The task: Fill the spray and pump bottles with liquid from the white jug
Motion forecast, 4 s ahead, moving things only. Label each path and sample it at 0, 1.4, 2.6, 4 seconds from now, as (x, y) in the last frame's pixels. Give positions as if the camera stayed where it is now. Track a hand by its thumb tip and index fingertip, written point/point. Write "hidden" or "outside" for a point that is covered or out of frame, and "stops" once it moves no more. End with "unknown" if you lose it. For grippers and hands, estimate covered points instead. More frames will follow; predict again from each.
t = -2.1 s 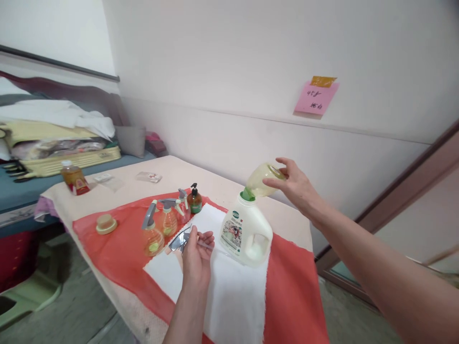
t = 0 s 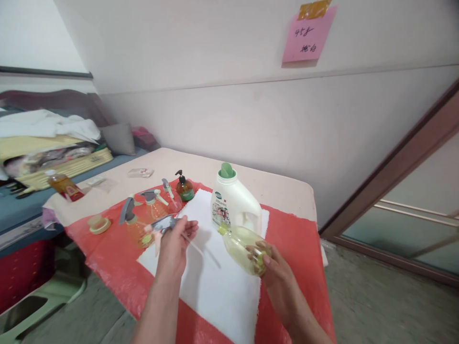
translucent yellow spray bottle: (245, 248) (221, 260) stops
gray spray head with dip tube: (164, 226) (187, 227) (179, 217) (187, 215)
left hand: (186, 216)/(188, 221) (207, 226)/(205, 228) (192, 220)/(188, 222) (199, 221)/(196, 221)
right hand: (265, 252)/(258, 243) (223, 276)/(231, 253) (229, 267)/(235, 248) (257, 235)/(264, 222)

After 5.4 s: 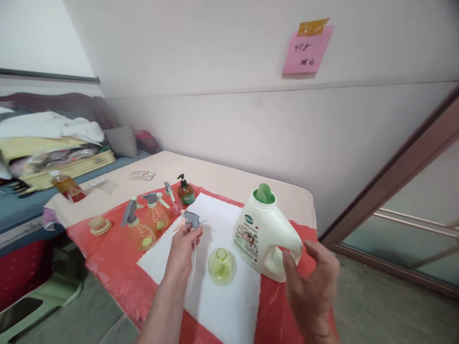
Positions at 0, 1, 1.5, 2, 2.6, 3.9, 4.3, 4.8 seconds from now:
gray spray head with dip tube: (191, 220) (193, 220) (193, 221) (204, 229) (202, 238) stops
white jug with green spout: (265, 236) (271, 234) (287, 237) (273, 232) (272, 232) (275, 230) stops
left hand: (202, 227)/(199, 227) (203, 227)/(199, 228) (203, 229)/(200, 228) (203, 236)/(202, 233) (202, 242)/(201, 235) (183, 226)/(198, 255) (184, 226)/(199, 253) (182, 226)/(198, 246)
right hand: (286, 252)/(301, 242) (273, 236)/(276, 224) (308, 236)/(301, 226) (286, 230)/(282, 224) (281, 242)/(283, 236) (281, 245)/(275, 285) (281, 244)/(275, 285) (274, 244)/(270, 275)

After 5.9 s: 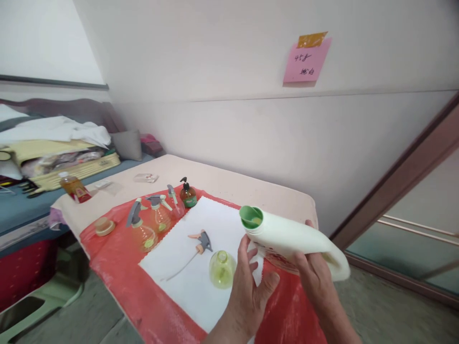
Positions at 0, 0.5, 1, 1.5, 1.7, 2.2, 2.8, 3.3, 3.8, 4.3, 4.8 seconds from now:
white jug with green spout: (293, 244) (322, 272) (320, 273) (315, 271) stops
left hand: (270, 268)/(248, 235) (260, 258)/(261, 244) (249, 252)/(266, 252) (243, 254)/(256, 249) (243, 254)/(255, 249) (243, 255)/(259, 249) stops
right hand: (294, 246)/(307, 224) (294, 270)/(308, 241) (286, 279)/(302, 245) (277, 285)/(293, 250) (275, 283)/(292, 249) (270, 276)/(297, 253) (266, 275)/(294, 249) stops

